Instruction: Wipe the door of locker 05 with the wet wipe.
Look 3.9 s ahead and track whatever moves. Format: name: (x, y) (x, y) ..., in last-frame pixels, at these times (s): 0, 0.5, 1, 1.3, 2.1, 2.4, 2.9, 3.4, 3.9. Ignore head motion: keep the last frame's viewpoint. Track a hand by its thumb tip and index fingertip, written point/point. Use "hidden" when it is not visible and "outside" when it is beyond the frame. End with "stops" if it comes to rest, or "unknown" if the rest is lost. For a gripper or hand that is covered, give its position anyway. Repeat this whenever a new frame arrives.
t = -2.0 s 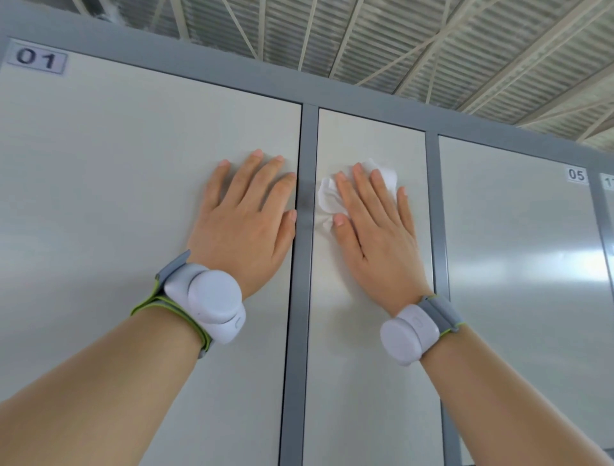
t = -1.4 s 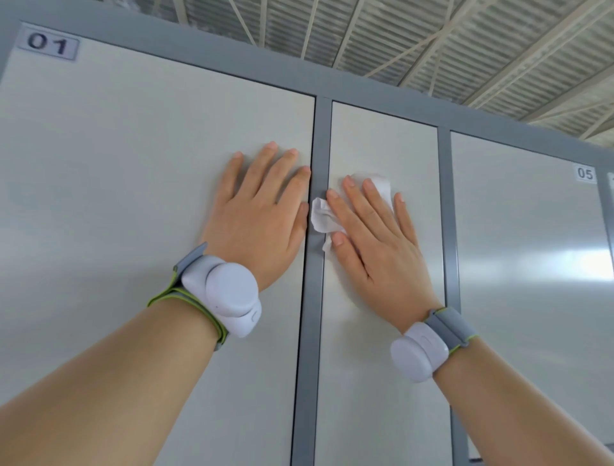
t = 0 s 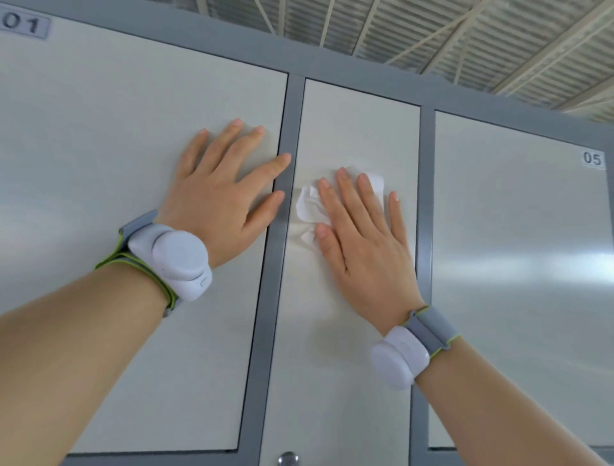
white wet wipe: (338, 202) (360, 195) (390, 171) (384, 196) (375, 224) (390, 192) (363, 231) (365, 217) (359, 210)
right hand: (326, 223)/(329, 182) (343, 218)/(351, 175) (369, 194)/(381, 153) (362, 218)/(378, 175) (358, 245)/(370, 201) (367, 215)/(383, 174) (348, 257)/(358, 208) (343, 245)/(352, 199) (336, 238)/(349, 191)

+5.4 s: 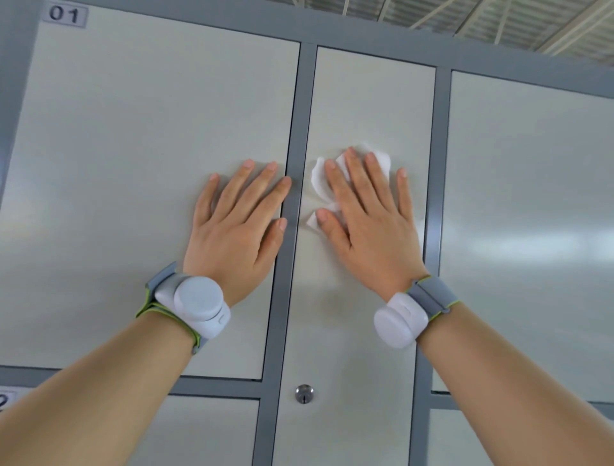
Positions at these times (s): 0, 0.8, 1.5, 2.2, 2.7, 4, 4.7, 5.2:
white wet wipe: (348, 179) (370, 187) (401, 188) (417, 206) (383, 235) (397, 246) (382, 252) (389, 235)
left hand: (276, 213)/(279, 176) (272, 213)/(277, 176) (274, 214)/(276, 175) (279, 216)/(276, 175) (278, 218)/(276, 175) (273, 249)/(273, 207) stops
right hand: (325, 207)/(336, 161) (342, 213)/(358, 169) (366, 215)/(388, 172) (382, 234)/(405, 191) (357, 264)/(374, 218) (365, 273)/(387, 229) (351, 280)/(366, 235) (358, 263)/(377, 219)

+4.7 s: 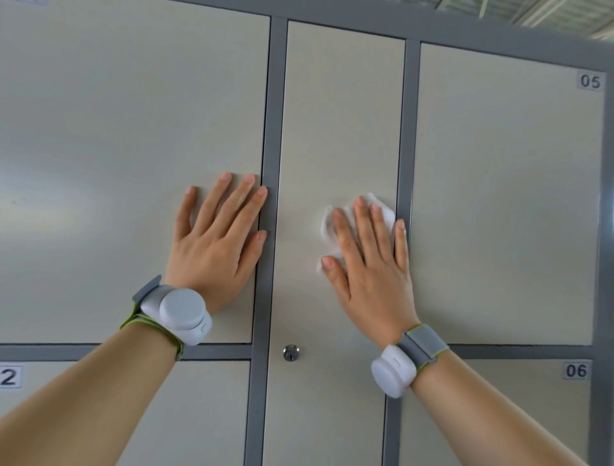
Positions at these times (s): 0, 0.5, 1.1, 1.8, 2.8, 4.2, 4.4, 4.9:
white wet wipe: (357, 224) (363, 208) (351, 213) (324, 221) (299, 269) (355, 260) (351, 278) (369, 281)
left hand: (255, 225)/(252, 185) (256, 226)/(253, 185) (256, 226)/(253, 185) (254, 225)/(253, 185) (252, 224)/(254, 184) (257, 258)/(256, 220) stops
right hand: (330, 251)/(342, 209) (335, 235)/(352, 193) (326, 241)/(339, 199) (308, 248)/(315, 205) (287, 296)/(291, 250) (332, 286)/(346, 242) (329, 305)/(340, 260) (343, 307)/(360, 262)

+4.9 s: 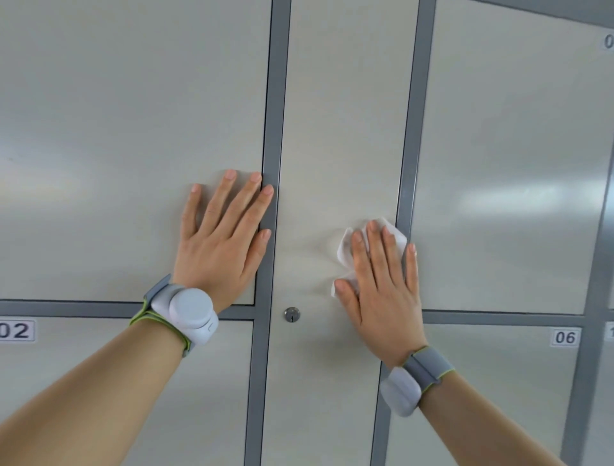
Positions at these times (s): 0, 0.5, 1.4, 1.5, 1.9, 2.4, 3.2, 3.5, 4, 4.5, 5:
white wet wipe: (370, 248) (368, 240) (367, 239) (357, 249) (353, 254) (328, 274) (302, 285) (312, 271) (292, 317) (295, 336) (321, 313)
left hand: (259, 223)/(257, 182) (260, 224)/(258, 184) (257, 253)/(259, 214) (258, 253)/(260, 215) (257, 254)/(259, 215) (257, 254)/(259, 215) (249, 272)/(249, 232) (245, 271)/(250, 232) (246, 271)/(250, 232) (247, 273)/(251, 233) (268, 285)/(253, 239)
right hand: (343, 272)/(362, 229) (340, 266)/(361, 223) (339, 264)/(357, 221) (332, 274)/(346, 231) (329, 279)/(342, 236) (308, 301)/(315, 257) (292, 309)/(289, 270) (298, 293)/(300, 251) (284, 342)/(276, 305) (286, 365)/(278, 326) (302, 340)/(308, 297)

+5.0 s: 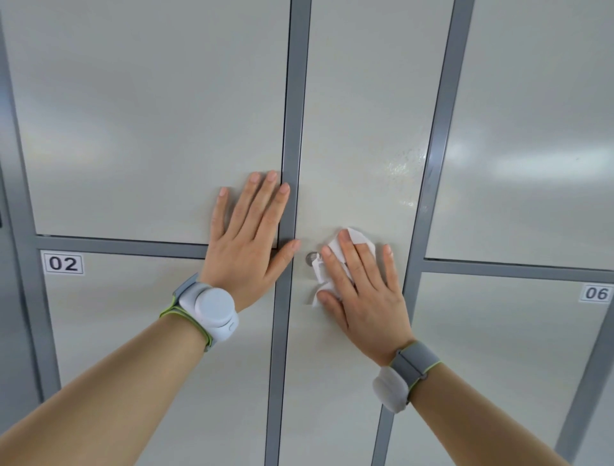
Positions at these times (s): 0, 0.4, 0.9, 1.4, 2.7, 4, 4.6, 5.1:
white wet wipe: (342, 259) (347, 261) (361, 261) (390, 237) (399, 258) (382, 265) (377, 267) (348, 307)
left hand: (291, 230)/(276, 184) (291, 239)/(284, 195) stops
right hand: (323, 285)/(330, 243) (329, 283)/(335, 243) (339, 284)/(351, 242) (371, 261)/(382, 220) (419, 263)/(415, 258) (393, 273)/(389, 260) (385, 273)/(383, 258) (365, 308)/(357, 295)

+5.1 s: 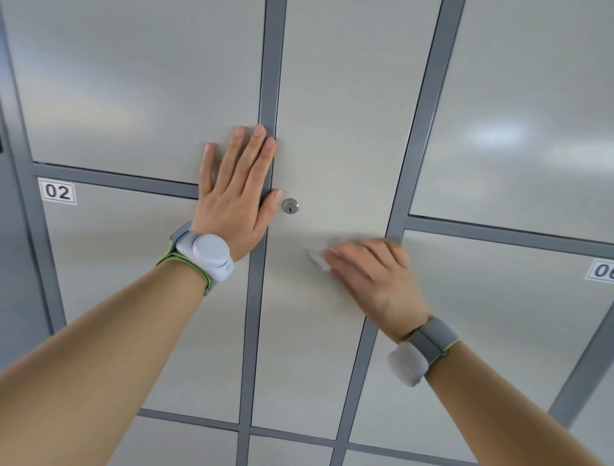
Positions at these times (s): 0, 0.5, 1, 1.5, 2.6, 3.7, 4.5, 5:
white wet wipe: (324, 258) (317, 258) (325, 241) (320, 238) (272, 270) (291, 253) (312, 256) (294, 294)
left hand: (273, 182)/(261, 136) (271, 184)/(261, 136) (262, 200)/(259, 153) (261, 203)/(258, 158) (256, 209)/(254, 166) (254, 208)/(252, 167) (253, 241)/(248, 202) (252, 241)/(248, 202)
right hand: (342, 261)/(334, 247) (336, 264)/(328, 253) (334, 244)/(331, 234) (331, 240)/(326, 230) (293, 273)/(283, 263) (305, 252)/(299, 246) (321, 261)/(315, 254) (314, 298)/(302, 290)

